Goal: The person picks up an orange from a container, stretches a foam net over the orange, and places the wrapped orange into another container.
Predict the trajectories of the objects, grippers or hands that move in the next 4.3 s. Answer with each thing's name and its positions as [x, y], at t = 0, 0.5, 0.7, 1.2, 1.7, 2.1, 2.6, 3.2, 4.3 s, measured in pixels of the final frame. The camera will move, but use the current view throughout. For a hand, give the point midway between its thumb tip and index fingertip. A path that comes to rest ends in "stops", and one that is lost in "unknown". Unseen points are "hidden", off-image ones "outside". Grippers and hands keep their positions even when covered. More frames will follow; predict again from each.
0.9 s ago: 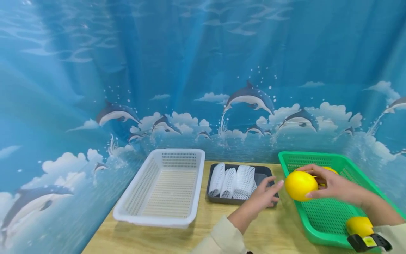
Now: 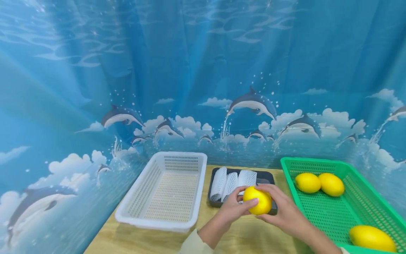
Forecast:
yellow citrus fruit: [258, 200] [248, 207] [247, 207] [247, 216] [245, 217] [247, 222] [246, 233] stops
left hand: [253, 193] [245, 200] [245, 201] [249, 220] [242, 209] [244, 217] [244, 229] stops
right hand: [256, 202] [251, 201] [252, 200] [247, 208] [245, 212] [245, 219] [244, 229] [245, 230] [251, 215]

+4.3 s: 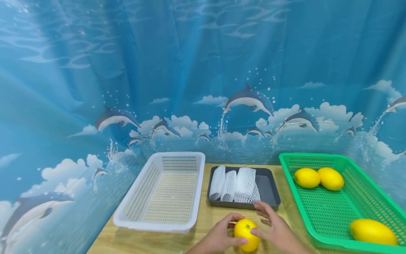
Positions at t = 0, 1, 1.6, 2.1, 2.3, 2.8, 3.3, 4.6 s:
white foam net sleeve: [246, 181] [244, 181] [245, 181] [245, 181] [245, 183] [248, 183] [249, 183] [242, 197]
left hand: [246, 229] [249, 231] [248, 231] [248, 231] [248, 231] [247, 232] [243, 221] [227, 196]
right hand: [251, 213] [240, 186] [243, 194] [249, 190] [249, 185] [252, 185] [257, 184] [252, 192]

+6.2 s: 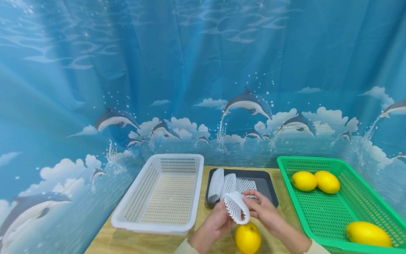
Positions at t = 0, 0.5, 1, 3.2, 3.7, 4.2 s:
yellow citrus fruit: [248, 238] [248, 238] [248, 238] [248, 237] [245, 235] [245, 228]
white foam net sleeve: [237, 207] [235, 208] [237, 209] [248, 232] [244, 226] [245, 220]
right hand: [242, 196] [244, 200] [251, 206] unknown

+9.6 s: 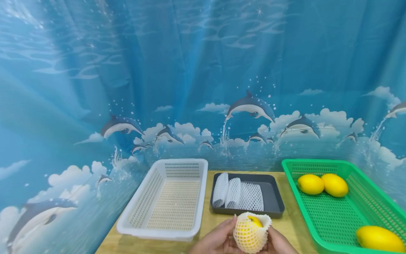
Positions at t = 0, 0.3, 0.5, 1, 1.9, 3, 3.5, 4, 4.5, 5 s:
yellow citrus fruit: [251, 234] [251, 232] [250, 231] [251, 231] [246, 228] [245, 227] [243, 228] [244, 232] [245, 233] [244, 237]
white foam net sleeve: [251, 232] [251, 230] [250, 229] [251, 230] [245, 224] [245, 225] [243, 225] [245, 230] [245, 231] [244, 234]
left hand: [239, 220] [238, 221] [238, 220] [237, 214] [239, 218] [238, 220] [238, 220] [240, 223] [240, 225] [237, 228]

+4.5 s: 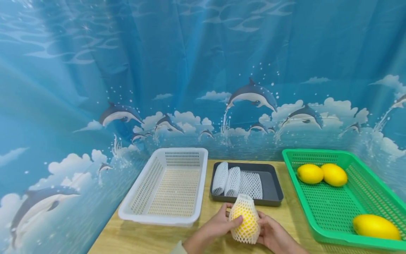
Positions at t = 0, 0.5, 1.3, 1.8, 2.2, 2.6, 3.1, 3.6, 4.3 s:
yellow citrus fruit: [244, 222] [243, 225] [241, 217] [214, 192] [179, 169] [170, 163] [168, 154] [169, 153] [170, 174]
white foam net sleeve: [244, 219] [243, 223] [241, 215] [214, 191] [179, 168] [170, 162] [167, 152] [169, 151] [171, 172]
left hand: [239, 213] [236, 217] [238, 210] [210, 188] [173, 163] [163, 157] [162, 148] [166, 148] [170, 168]
right hand: [252, 216] [249, 217] [251, 207] [238, 196] [217, 196] [199, 201] [190, 213] stops

